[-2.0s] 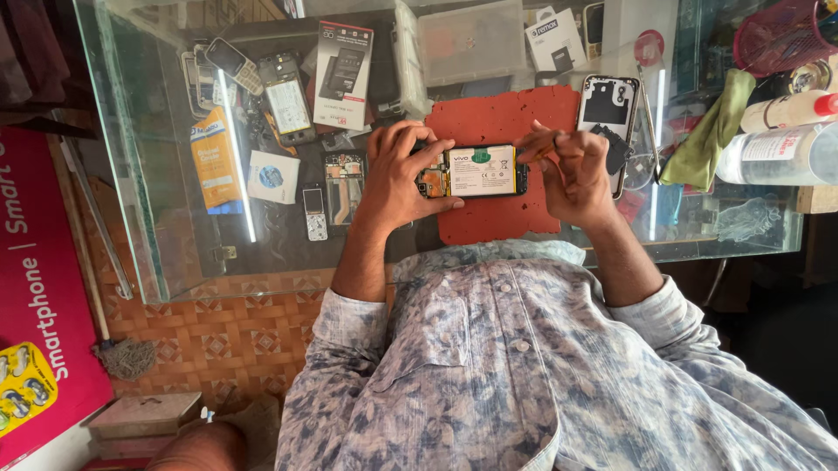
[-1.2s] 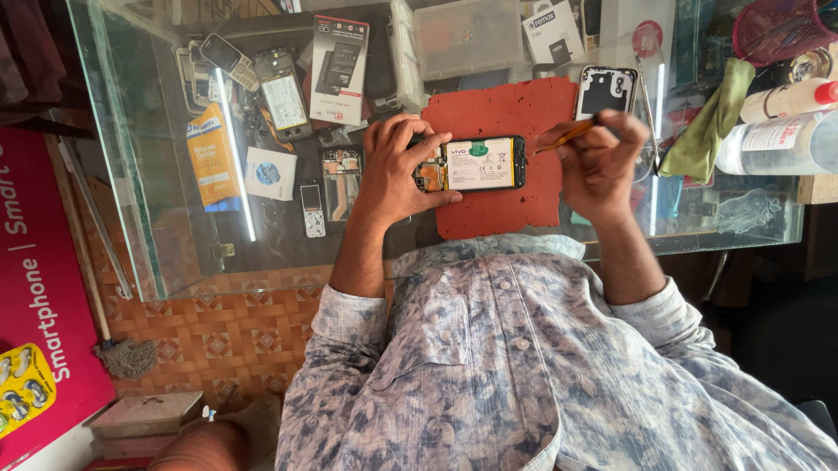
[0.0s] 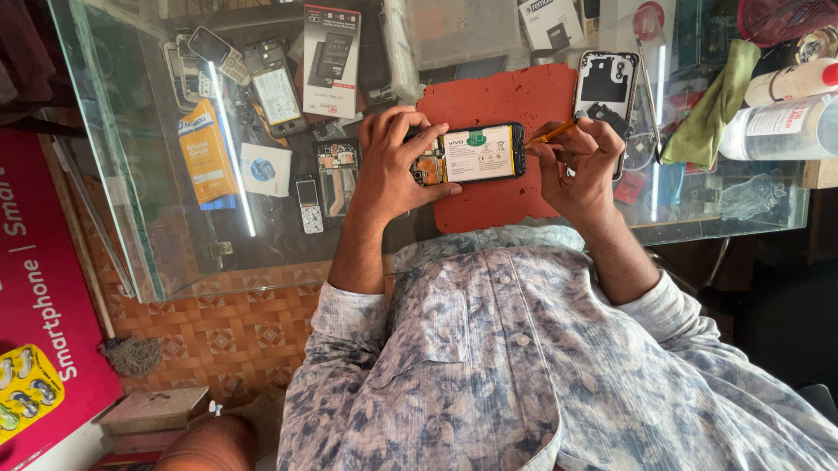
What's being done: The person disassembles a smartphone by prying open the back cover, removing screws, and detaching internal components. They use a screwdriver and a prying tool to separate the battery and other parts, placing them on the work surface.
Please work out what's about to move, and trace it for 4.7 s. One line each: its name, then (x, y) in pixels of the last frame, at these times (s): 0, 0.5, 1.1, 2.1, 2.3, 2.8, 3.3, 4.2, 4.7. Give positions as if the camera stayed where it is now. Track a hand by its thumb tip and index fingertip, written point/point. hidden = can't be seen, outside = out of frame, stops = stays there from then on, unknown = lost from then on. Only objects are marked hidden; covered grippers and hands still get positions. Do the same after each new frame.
orange precision screwdriver: (555, 132) (543, 145) (547, 137) (544, 133) (555, 128) (554, 147) (522, 158) (565, 143) (556, 142)
right hand: (544, 146)/(580, 120) (534, 151)/(557, 140) (526, 139)/(558, 120) (524, 138)/(557, 106) (546, 139)/(576, 101) (551, 155)/(551, 147) (536, 150)/(537, 147) (550, 149)/(589, 128) (546, 148)/(580, 124)

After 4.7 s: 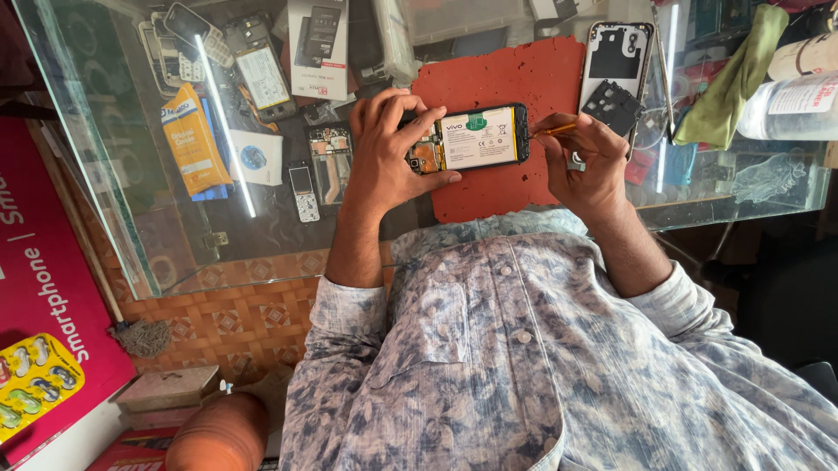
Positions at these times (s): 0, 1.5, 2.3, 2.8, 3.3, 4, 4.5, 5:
orange precision screwdriver: (559, 130) (553, 119) (565, 115) (531, 138) (608, 115) (566, 138) (532, 150) (543, 145)
right hand: (549, 135)/(585, 110) (533, 131)/(576, 99) (551, 122)/(600, 81) (529, 141)/(536, 135) (605, 117)/(614, 116) (556, 144)/(599, 126) (537, 169)/(546, 164) (528, 143)/(553, 133)

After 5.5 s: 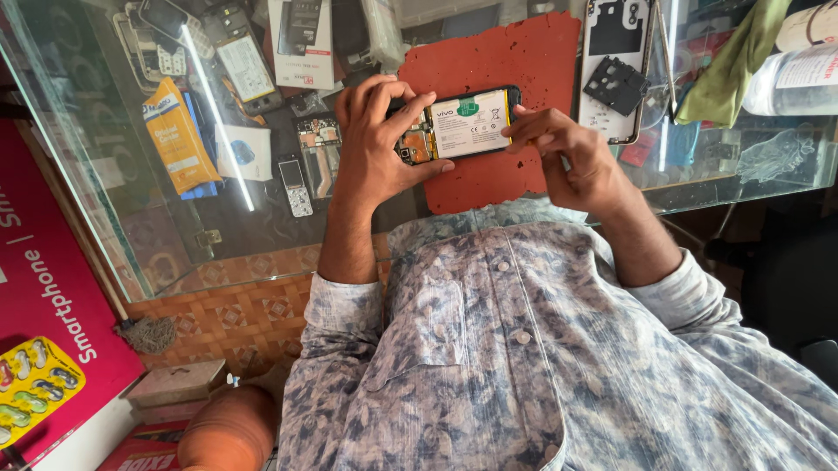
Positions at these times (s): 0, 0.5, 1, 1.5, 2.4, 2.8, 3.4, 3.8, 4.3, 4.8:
opened Vivo smartphone: (458, 126) (459, 126) (461, 128) (461, 128) (476, 136) (475, 141) (473, 130) (471, 134) (467, 133) (472, 127)
orange precision screwdriver: (532, 140) (540, 129) (540, 138) (615, 98) (612, 105) (614, 112) (601, 109) (482, 170) (543, 129) (551, 127)
left hand: (456, 173)/(430, 101) (457, 172)/(430, 101) (458, 173)/(432, 104) (457, 175)/(432, 104) (502, 170)/(472, 92) (501, 182)/(473, 97) (504, 163)/(472, 85) (453, 189)/(426, 76) (443, 159)/(425, 85) (493, 168)/(472, 97)
right hand: (548, 148)/(544, 142) (519, 132)/(545, 101) (534, 149)/(551, 128) (600, 105)/(681, 54) (590, 111)/(607, 95) (592, 116)/(604, 102) (577, 123)/(570, 107) (469, 160)/(458, 127) (540, 125)/(539, 118) (541, 131)/(545, 118)

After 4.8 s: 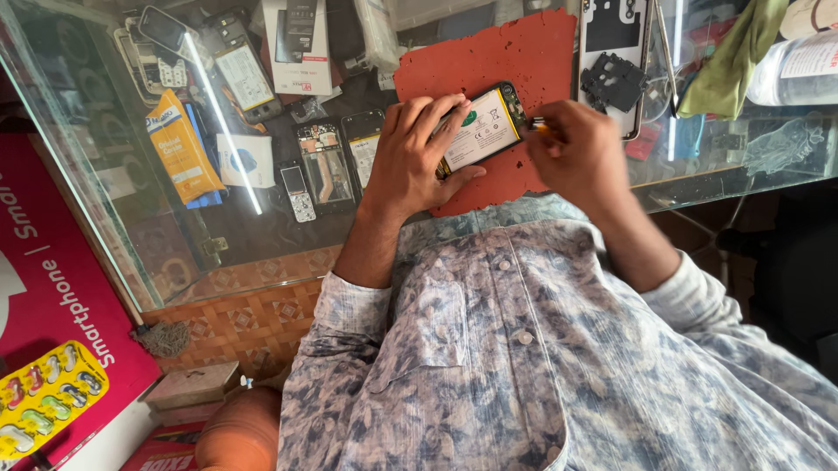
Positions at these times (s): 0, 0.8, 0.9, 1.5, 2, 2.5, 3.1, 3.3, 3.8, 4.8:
opened Vivo smartphone: (466, 133) (461, 134) (460, 134) (455, 139) (447, 126) (439, 141) (460, 143) (461, 142) (457, 133) (472, 136)
orange precision screwdriver: (546, 131) (527, 108) (529, 111) (537, 112) (546, 106) (496, 142) (488, 127) (492, 130) (493, 137) (494, 139)
left hand: (488, 174)/(464, 103) (488, 175)/(457, 94) (485, 182)/(453, 92) (451, 192)/(411, 113) (435, 163)/(386, 101) (407, 120)/(403, 93) (446, 121)/(442, 86) (445, 116)/(443, 84) (450, 131)/(432, 72) (467, 137)/(450, 70)
right hand: (536, 135)/(540, 121) (509, 110)/(523, 112) (510, 113)/(527, 114) (508, 119)/(517, 114) (525, 114)/(527, 88) (487, 143)/(478, 126) (488, 129)/(485, 111) (493, 131)/(494, 116) (483, 140)/(475, 124) (491, 137)/(476, 119)

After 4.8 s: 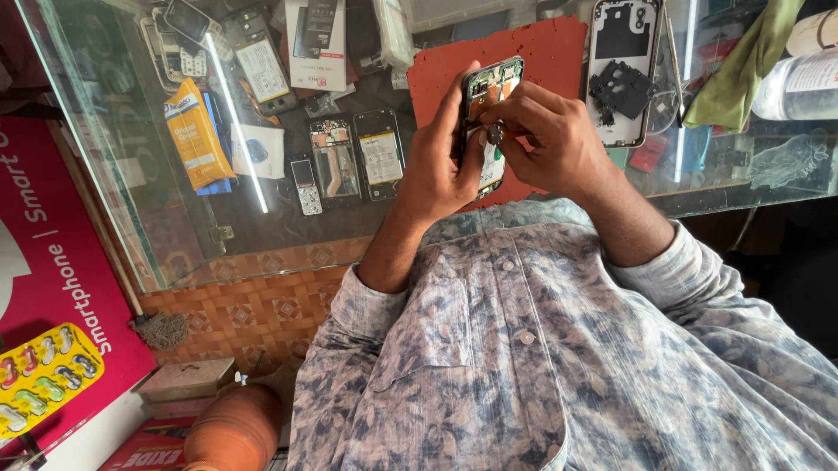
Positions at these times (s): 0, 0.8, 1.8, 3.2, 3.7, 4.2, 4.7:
opened Vivo smartphone: (486, 131) (488, 132) (484, 127) (485, 131) (486, 134) (487, 131) (474, 112)
orange precision screwdriver: (508, 135) (514, 126) (516, 144) (536, 97) (543, 96) (542, 94) (507, 130)
left hand: (481, 131)/(467, 64) (486, 134)/(477, 69) (467, 126)/(458, 69) (473, 123)/(466, 85) (482, 120)/(474, 90) (481, 119)/(475, 91) (394, 93)/(450, 59)
right hand: (504, 132)/(491, 114) (509, 128)/(506, 116) (505, 123)/(490, 111) (498, 121)/(516, 92) (505, 116)/(516, 91) (503, 114)/(515, 90) (463, 178)/(494, 101)

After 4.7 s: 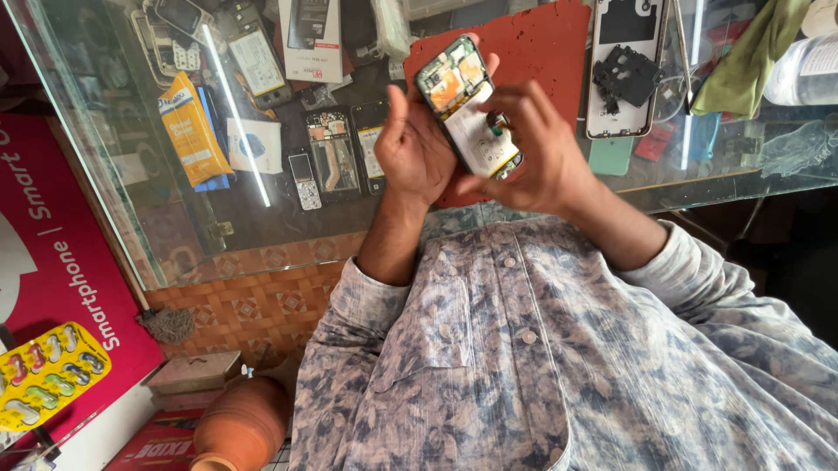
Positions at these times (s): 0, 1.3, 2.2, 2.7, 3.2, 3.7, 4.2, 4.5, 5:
opened Vivo smartphone: (471, 110) (468, 137) (469, 137) (469, 138) (469, 138) (468, 137) (469, 137) (469, 137) (473, 129)
orange precision screwdriver: (505, 128) (514, 106) (516, 106) (518, 106) (516, 106) (515, 106) (515, 105) (516, 105) (521, 95)
left hand: (388, 92)/(446, 55) (449, 105)/(451, 103) (451, 104)/(454, 106) (451, 104)/(455, 108) (449, 105)/(454, 108) (450, 105)/(454, 109) (450, 105)/(454, 109) (451, 105)/(455, 109) (459, 94)/(458, 91)
right hand: (462, 178)/(492, 98) (488, 134)/(489, 138) (493, 134)/(490, 136) (492, 132)/(492, 134) (492, 133)/(491, 135) (492, 134)/(491, 136) (492, 134)/(490, 136) (493, 133)/(491, 135) (504, 120)/(499, 124)

